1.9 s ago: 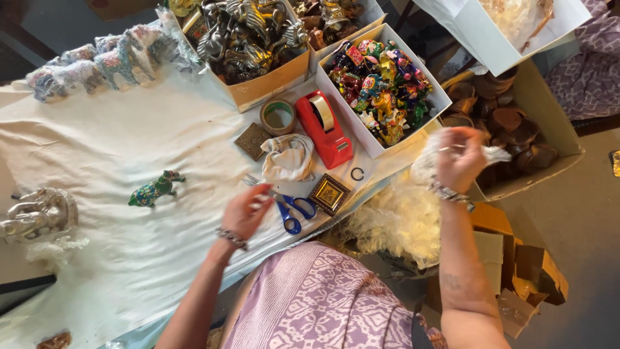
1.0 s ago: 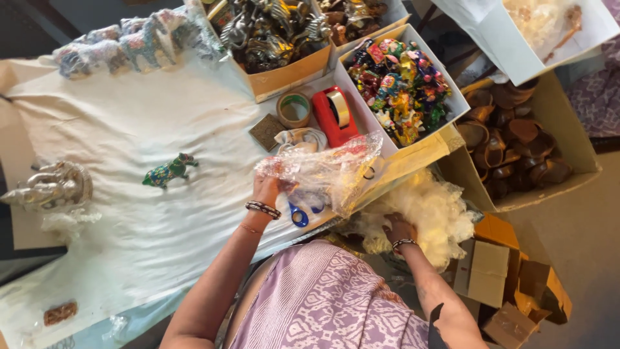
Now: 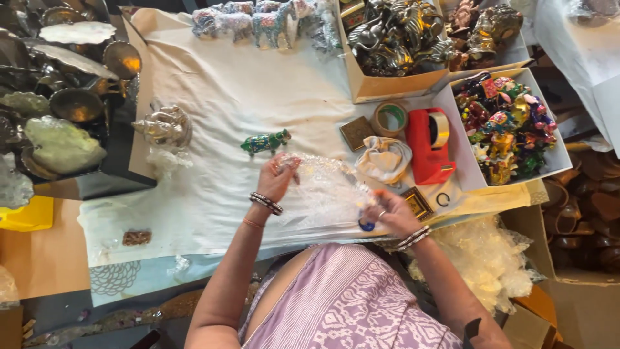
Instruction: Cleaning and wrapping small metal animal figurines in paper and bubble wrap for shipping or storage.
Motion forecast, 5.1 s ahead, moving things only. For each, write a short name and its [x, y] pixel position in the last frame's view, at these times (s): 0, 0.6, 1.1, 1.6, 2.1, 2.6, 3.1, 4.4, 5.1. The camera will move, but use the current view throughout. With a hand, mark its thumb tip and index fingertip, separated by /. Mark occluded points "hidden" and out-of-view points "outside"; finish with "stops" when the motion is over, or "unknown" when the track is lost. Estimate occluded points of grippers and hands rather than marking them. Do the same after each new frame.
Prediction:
clear bubble wrap sheet: [325, 189] [297, 179] [293, 167] [296, 167] [298, 170] [308, 178] [293, 168] [294, 179] [294, 180]
left hand: [297, 162]/[300, 165] [251, 162]/[242, 149] [293, 214]/[296, 201] [282, 209]/[286, 190] [285, 212]/[287, 194] [262, 205]/[266, 204] [285, 202]/[290, 189] [195, 170]/[185, 160] [184, 126]/[139, 113]
right hand: [371, 212]/[369, 198] [347, 180]/[354, 165] [297, 203]/[302, 187] [315, 199]/[319, 195] [315, 201]/[321, 188] [353, 188]/[357, 184] [301, 193]/[301, 175] [301, 208]/[301, 185] [301, 208]/[301, 184]

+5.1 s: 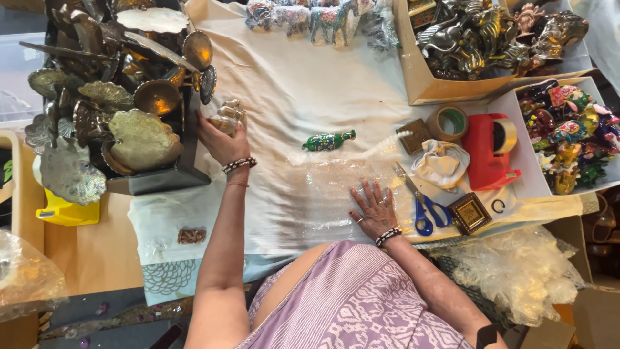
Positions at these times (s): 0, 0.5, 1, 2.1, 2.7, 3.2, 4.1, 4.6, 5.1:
clear bubble wrap sheet: [344, 184] [346, 184] [353, 179] [358, 181] [357, 182] [371, 187] [372, 192] [372, 186] [363, 175]
silver metal figurine: [227, 117] [243, 125] [347, 164] [358, 183] [359, 188] [359, 188] [361, 190] [363, 188] [353, 182]
left hand: [241, 125]/[200, 110] [257, 134]/[234, 121] [347, 199]/[350, 175] [354, 221]/[364, 216] [311, 163]/[285, 139] [348, 171]/[344, 167] [368, 197]/[368, 191] [359, 197]/[367, 189] [336, 199]/[340, 175]
right hand: [351, 213]/[352, 189] [351, 213]/[352, 189] [352, 214]/[355, 188] [377, 212]/[385, 184] [400, 224]/[420, 217] [406, 231]/[421, 227] [410, 235]/[415, 239] [404, 212]/[407, 214] [352, 188]/[350, 183]

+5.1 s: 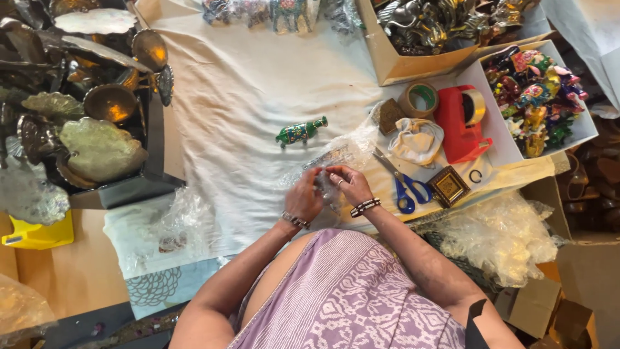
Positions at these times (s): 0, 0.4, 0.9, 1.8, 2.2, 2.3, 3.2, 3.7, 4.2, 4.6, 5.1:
clear bubble wrap sheet: [341, 163] [327, 176] [333, 169] [348, 160] [348, 155] [349, 154] [340, 164] [334, 164] [333, 164] stops
silver metal figurine: [332, 171] [325, 181] [325, 180] [337, 172] [339, 164] [339, 163] [337, 169] hidden hidden hidden hidden
left hand: [317, 190]/[317, 166] [306, 207]/[279, 192] [315, 194]/[316, 201] [331, 172]/[335, 170] [337, 183]/[341, 175] [337, 183]/[341, 177] [339, 185]/[341, 182] [339, 184]/[336, 177] [333, 178]/[336, 172] [328, 186]/[330, 179] [318, 172]/[314, 167]
right hand: [333, 177]/[329, 172] [333, 180]/[324, 173] [333, 177]/[326, 173] [338, 183]/[335, 164] [346, 174]/[349, 167] [349, 170]/[353, 164] [359, 144]/[360, 139] [346, 176]/[341, 165] [347, 187]/[342, 167] [343, 187]/[337, 172] [341, 188]/[335, 173]

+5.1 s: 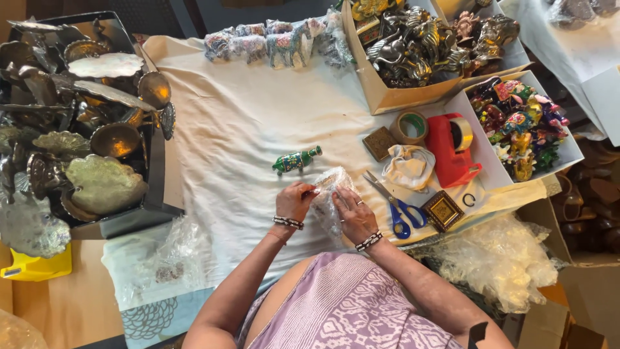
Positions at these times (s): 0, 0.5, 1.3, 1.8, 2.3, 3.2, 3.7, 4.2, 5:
clear bubble wrap sheet: [330, 190] [335, 187] [333, 186] [338, 193] [344, 192] [336, 190] [335, 180] [320, 180] [319, 176]
green painted animal figurine: [294, 161] [294, 161] [294, 161] [294, 161] [302, 146] [364, 101] stops
left hand: [317, 193]/[313, 188] [335, 207]/[327, 188] [343, 216]/[323, 190] [346, 213]/[332, 188] [347, 214]/[332, 188] [345, 212]/[331, 186] [325, 199]/[336, 172] [322, 203]/[307, 177] [334, 205]/[325, 173]
right hand: [339, 209]/[334, 194] [342, 210]/[335, 193] [348, 213]/[333, 197] [338, 182]/[336, 181] [316, 148]/[315, 140] [347, 181]/[339, 157] [341, 193]/[344, 165] [341, 189]/[327, 176] [330, 193]/[324, 177]

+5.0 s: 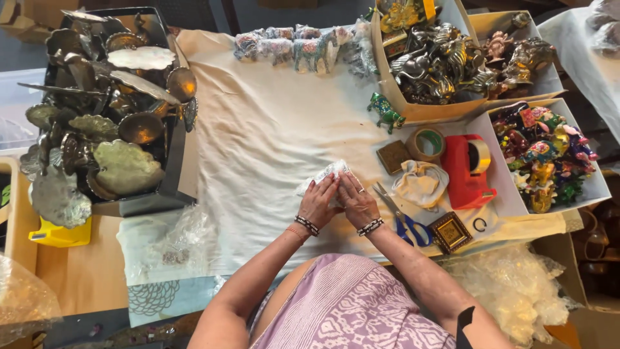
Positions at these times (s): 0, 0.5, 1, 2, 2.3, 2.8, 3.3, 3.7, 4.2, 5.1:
left hand: [344, 209]/[337, 176] [341, 207]/[331, 170] [338, 205]/[330, 167] [340, 199]/[335, 173] [338, 197]/[334, 176] [337, 199]/[333, 179] [336, 198]/[331, 180] stops
right hand: [341, 196]/[337, 179] [345, 196]/[337, 170] [345, 193]/[335, 178] [342, 188]/[337, 180] [341, 192]/[337, 181] [344, 189]/[332, 176] [337, 189]/[333, 177] [419, 169]/[419, 166] [476, 172]/[478, 179] [491, 185]/[488, 185]

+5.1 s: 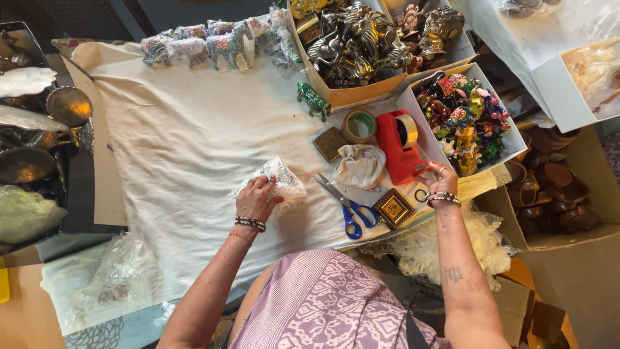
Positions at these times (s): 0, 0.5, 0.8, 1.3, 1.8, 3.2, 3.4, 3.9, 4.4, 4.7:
clear bubble wrap sheet: [277, 183] [277, 183] [277, 182] [278, 185] [274, 180] [269, 178] [270, 179] [272, 180] [270, 181] [263, 185]
left hand: [283, 199]/[274, 180] [283, 199]/[274, 179] [282, 199]/[273, 180] [283, 200]/[275, 180] [285, 199]/[277, 179] [282, 200]/[273, 178] [283, 199]/[273, 178] [283, 200]/[272, 180] [276, 199]/[267, 173] [243, 204]/[237, 178]
right hand: [433, 162]/[430, 163] [435, 173]/[434, 178] [430, 177]/[428, 184] [436, 186]/[433, 190] [304, 178]/[299, 177] [280, 187]/[287, 194] [281, 191]/[291, 200] [285, 196]/[301, 205] [278, 218]/[274, 190] [277, 218]/[265, 192]

